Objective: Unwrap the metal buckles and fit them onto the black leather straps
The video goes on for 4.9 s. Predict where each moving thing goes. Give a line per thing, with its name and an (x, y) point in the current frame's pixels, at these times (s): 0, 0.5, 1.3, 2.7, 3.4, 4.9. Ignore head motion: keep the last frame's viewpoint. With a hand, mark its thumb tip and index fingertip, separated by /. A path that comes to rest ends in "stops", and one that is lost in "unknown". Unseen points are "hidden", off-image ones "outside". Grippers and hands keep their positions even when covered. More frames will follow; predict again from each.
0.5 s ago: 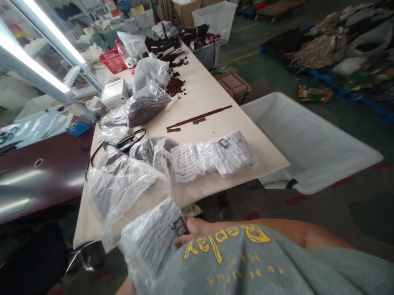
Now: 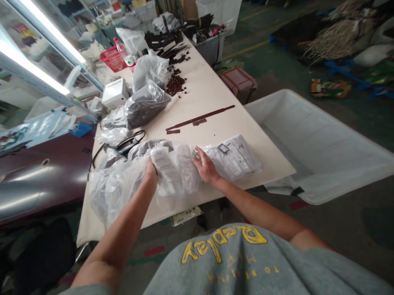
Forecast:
clear bag of paper-wrapped metal buckles: (171, 170) (175, 166) hidden (187, 162) (187, 162) (177, 166)
small white packet of wrapped buckles: (191, 161) (196, 158) (198, 158) (193, 153) (188, 144) (146, 130)
right hand: (191, 161)/(192, 150) (205, 154)/(201, 146) (227, 145)/(227, 140) (225, 146)/(223, 142) (227, 146)/(225, 142) (229, 145)/(226, 141)

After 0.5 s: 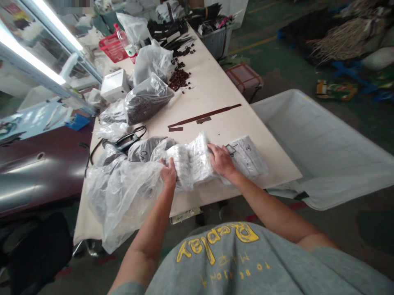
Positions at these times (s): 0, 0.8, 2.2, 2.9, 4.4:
clear bag of paper-wrapped metal buckles: (178, 166) hidden (193, 164) (193, 164) (180, 167)
small white packet of wrapped buckles: (199, 158) (202, 159) (197, 153) (192, 144) (148, 127)
right hand: (210, 155)/(206, 147) (234, 147)/(233, 141) (231, 148)/(229, 143) (233, 147)/(231, 143) (236, 146)/(232, 142)

